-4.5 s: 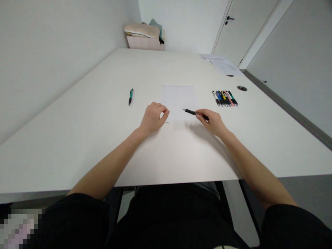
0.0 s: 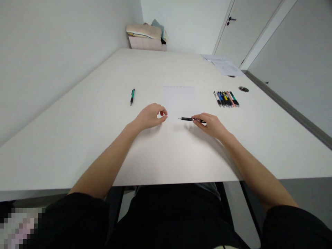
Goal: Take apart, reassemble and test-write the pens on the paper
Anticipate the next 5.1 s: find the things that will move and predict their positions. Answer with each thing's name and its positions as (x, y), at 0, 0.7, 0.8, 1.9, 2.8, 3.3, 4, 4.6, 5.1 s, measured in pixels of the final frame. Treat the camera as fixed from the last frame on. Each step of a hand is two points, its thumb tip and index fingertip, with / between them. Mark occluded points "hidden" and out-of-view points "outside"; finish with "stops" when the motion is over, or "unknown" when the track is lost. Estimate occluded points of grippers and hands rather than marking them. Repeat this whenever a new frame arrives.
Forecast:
left hand: (166, 117)/(166, 116) (162, 121)/(162, 122) (167, 119)/(165, 119) (179, 119)/(178, 118) (180, 120)/(179, 116) (179, 114)/(177, 124) (180, 120)/(178, 115) (180, 120)/(179, 120) (180, 115)/(177, 122)

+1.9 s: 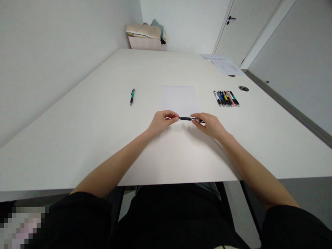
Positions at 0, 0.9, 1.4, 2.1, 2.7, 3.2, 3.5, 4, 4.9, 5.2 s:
left hand: (179, 119)/(178, 118) (180, 121)/(179, 116) (179, 115)/(177, 124) (180, 120)/(178, 115) (180, 120)/(179, 120) (179, 115)/(177, 122) (181, 121)/(178, 124) (181, 122)/(179, 124) (180, 124)/(180, 126) (180, 125)/(179, 127)

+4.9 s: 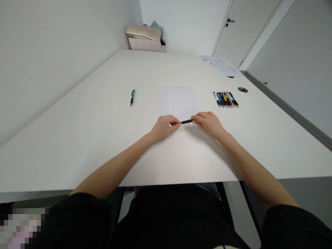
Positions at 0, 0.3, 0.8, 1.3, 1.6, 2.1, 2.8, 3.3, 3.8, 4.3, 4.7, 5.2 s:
black click pen: (193, 120) (192, 120) (196, 110) (205, 116) (210, 115) (214, 112) stops
left hand: (180, 125)/(180, 127) (180, 126)/(179, 128) (181, 120)/(181, 123) (189, 123)/(189, 126) (194, 123)/(194, 124) (183, 110)/(194, 118) stops
right hand: (192, 121)/(191, 120) (192, 121)/(190, 120) (218, 102)/(214, 95) (232, 102)/(214, 106) (239, 101)/(223, 114) (241, 99)/(228, 112) (246, 98)/(229, 112) (237, 101)/(229, 113) (247, 98)/(229, 112) (237, 100)/(229, 113) (245, 96)/(229, 113) (241, 97)/(229, 113)

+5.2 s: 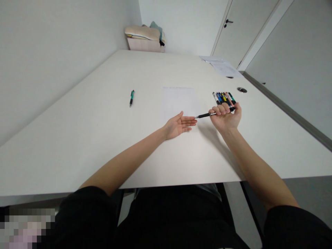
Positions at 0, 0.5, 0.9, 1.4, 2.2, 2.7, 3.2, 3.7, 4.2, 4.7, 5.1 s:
black click pen: (215, 113) (215, 113) (215, 113) (210, 113) (215, 116) (220, 114) (215, 115) (206, 95) (199, 91) stops
white sheet of paper with scribbles: (179, 104) (179, 104) (179, 104) (179, 104) (179, 104) (182, 110) (184, 123) stops
left hand: (182, 111)/(194, 119) (183, 111)/(194, 119) (183, 111)/(194, 119) (194, 122)/(192, 121) (182, 107)/(183, 104) (176, 114)/(176, 106) (174, 128)/(174, 117) stops
right hand: (241, 98)/(229, 113) (240, 99)/(229, 113) (247, 96)/(230, 113) (230, 96)/(223, 112) (201, 111)/(202, 118) (207, 108)/(204, 115) (199, 110)/(200, 116) (191, 100)/(196, 98) (189, 98)/(192, 99) stops

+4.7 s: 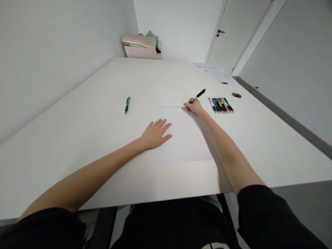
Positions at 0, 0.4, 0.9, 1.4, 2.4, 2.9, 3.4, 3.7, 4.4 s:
black click pen: (195, 98) (195, 99) (196, 98) (196, 98) (197, 97) (204, 96) (200, 114) (200, 118) (199, 119)
white sheet of paper with scribbles: (181, 131) (181, 131) (181, 131) (181, 131) (181, 131) (178, 120) (174, 112) stops
right hand: (185, 105)/(188, 105) (185, 105)/(189, 105) (186, 105)/(189, 105) (186, 105)/(189, 104) (187, 104)/(189, 103) (190, 100)/(196, 101) (184, 117)/(193, 120) (183, 118)/(190, 124) (221, 104)/(207, 118)

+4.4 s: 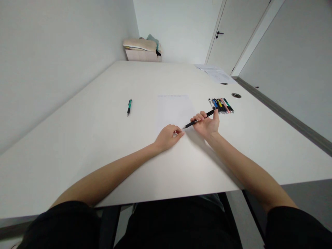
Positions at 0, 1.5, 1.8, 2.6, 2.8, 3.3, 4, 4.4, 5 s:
black click pen: (200, 119) (185, 114) (191, 107) (208, 104) (208, 104) stops
green click pen with black grip: (130, 107) (130, 107) (130, 107) (130, 107) (130, 107) (130, 107) (129, 107) (128, 107) (169, 103)
left hand: (183, 133)/(181, 135) (179, 129)/(179, 137) (179, 130)/(178, 138) (180, 130)/(177, 140) (180, 131)/(176, 140) (177, 127)/(175, 137) (130, 108)/(125, 113) (130, 112)/(125, 115) (157, 111)/(157, 115)
right hand: (220, 105)/(207, 118) (180, 126)/(179, 118) (191, 117)/(189, 113) (211, 111)/(211, 109) (209, 109)/(210, 109) (188, 133)/(190, 135) (188, 133)/(189, 134) (188, 133)/(190, 134) (193, 122)/(192, 120)

